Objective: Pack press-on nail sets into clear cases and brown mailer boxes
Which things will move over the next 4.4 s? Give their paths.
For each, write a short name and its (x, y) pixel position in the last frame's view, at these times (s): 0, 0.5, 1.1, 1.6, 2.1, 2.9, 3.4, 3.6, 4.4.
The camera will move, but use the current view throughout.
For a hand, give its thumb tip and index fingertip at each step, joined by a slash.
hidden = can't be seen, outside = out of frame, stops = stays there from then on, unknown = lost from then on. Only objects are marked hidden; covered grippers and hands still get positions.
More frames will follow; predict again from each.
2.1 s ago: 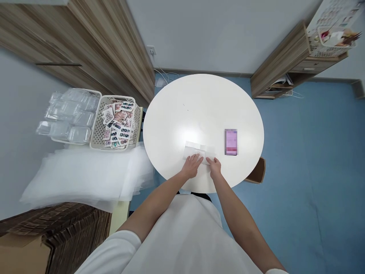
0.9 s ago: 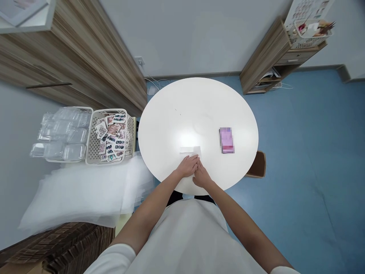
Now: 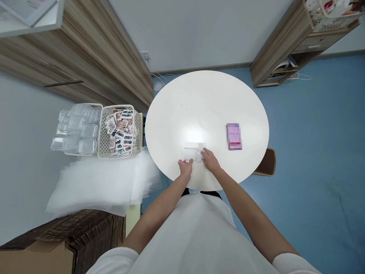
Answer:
nail case wrapped in white foam: (194, 152) (197, 152) (201, 151) (201, 150) (198, 153) (197, 145) (196, 147) (196, 147) (194, 149)
left hand: (190, 159)/(181, 158) (192, 156)/(191, 154) (197, 166)/(199, 154) (196, 164)/(202, 155) (196, 167)/(201, 158) (197, 150)/(197, 146) (194, 150)/(188, 145) (195, 152)/(191, 148) (192, 151)/(194, 149)
right hand: (204, 159)/(200, 153) (204, 159)/(200, 153) (203, 158)/(200, 152) (203, 162)/(201, 152) (205, 163)/(199, 158) (202, 149)/(200, 149) (202, 150)/(205, 145) (202, 151)/(206, 147) (203, 152)/(204, 149)

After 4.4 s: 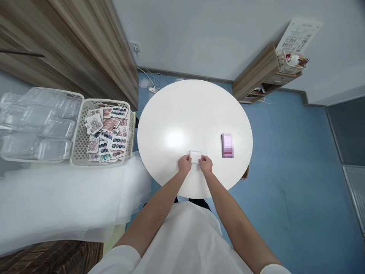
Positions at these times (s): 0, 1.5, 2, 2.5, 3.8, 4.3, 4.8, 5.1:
nail case wrapped in white foam: (195, 157) (250, 176) (193, 149) (176, 136) (176, 139) stops
left hand: (190, 159)/(191, 157) (251, 180)/(247, 174) (191, 152)/(188, 148) (173, 138)/(170, 135) outside outside outside outside
right hand: (201, 160)/(201, 157) (260, 182)/(255, 176) (199, 151)/(199, 147) (182, 138)/(183, 135) outside/(63, 261) outside outside outside

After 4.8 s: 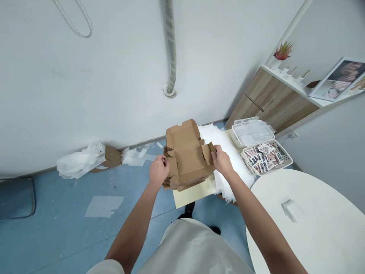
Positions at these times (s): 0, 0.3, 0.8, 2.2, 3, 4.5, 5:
brown cardboard mailer box: (187, 151) (187, 154) (186, 154) (201, 153) (196, 160) (314, 272) (305, 258)
left hand: (167, 162)/(166, 159) (164, 163)/(164, 160) (164, 163)/(163, 157) (191, 149)/(185, 142) (185, 154)/(185, 145) (287, 243)/(287, 231) unknown
right hand: (214, 153)/(213, 149) (215, 155)/(212, 148) (214, 153)/(212, 156) (233, 156)/(232, 153) (213, 155)/(211, 154) outside outside

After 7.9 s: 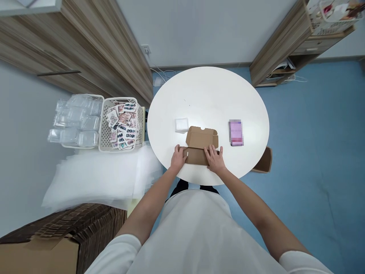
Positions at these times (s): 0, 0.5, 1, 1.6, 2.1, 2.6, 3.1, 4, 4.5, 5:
left hand: (185, 157)/(186, 149) (190, 159)/(189, 151) (189, 158)/(185, 151) (189, 155)/(186, 154) (188, 156)/(186, 156) (186, 157)/(186, 155) (186, 156)/(186, 155) (194, 170)/(191, 147) stops

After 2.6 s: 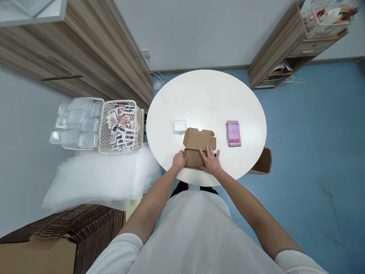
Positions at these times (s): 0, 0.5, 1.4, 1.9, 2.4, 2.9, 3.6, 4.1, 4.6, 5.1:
left hand: (185, 158)/(184, 156) (184, 157)/(184, 156) (192, 171)/(189, 148) (192, 170)/(190, 148) (193, 170)/(189, 148) (193, 171)/(190, 148) (194, 172)/(189, 149) (187, 164)/(179, 155) (192, 161)/(193, 154) (181, 155)/(180, 151)
right hand: (200, 168)/(201, 150) (199, 167)/(201, 150) (210, 160)/(218, 146) (215, 165)/(212, 153) (206, 164)/(206, 153) (208, 160)/(210, 156) (209, 160)/(210, 159) (208, 162)/(212, 155) (212, 164)/(210, 156) (208, 159)/(214, 147)

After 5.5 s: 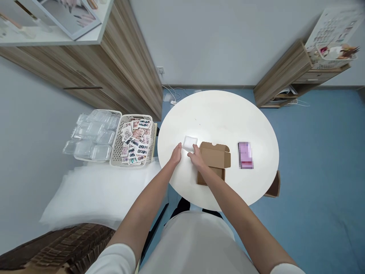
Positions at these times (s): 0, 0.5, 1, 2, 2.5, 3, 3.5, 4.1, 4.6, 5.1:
nail case wrapped in white foam: (190, 143) (187, 148) (181, 162) (212, 177) (213, 180) (213, 180) (213, 180) (213, 180) (213, 180) hidden
brown cardboard mailer box: (213, 163) (213, 163) (213, 163) (213, 163) (213, 163) (213, 163) (214, 163) (212, 177) (211, 179) (212, 182)
left hand: (179, 144)/(182, 142) (181, 146)/(185, 148) (176, 164)/(174, 160) (205, 179)/(205, 175) (199, 177)/(196, 169) (197, 170)/(194, 164) (202, 153)/(204, 155) (193, 181)/(198, 167) (193, 169)/(198, 169) (205, 182)/(201, 175)
right hand: (189, 154)/(193, 144) (186, 154)/(190, 147) (183, 172)/(185, 159) (215, 186)/(213, 177) (223, 187)/(224, 178) (229, 175)/(231, 168) (232, 159)/(229, 155) (233, 188)/(228, 173) (233, 178)/(227, 177) (226, 185)/(223, 178)

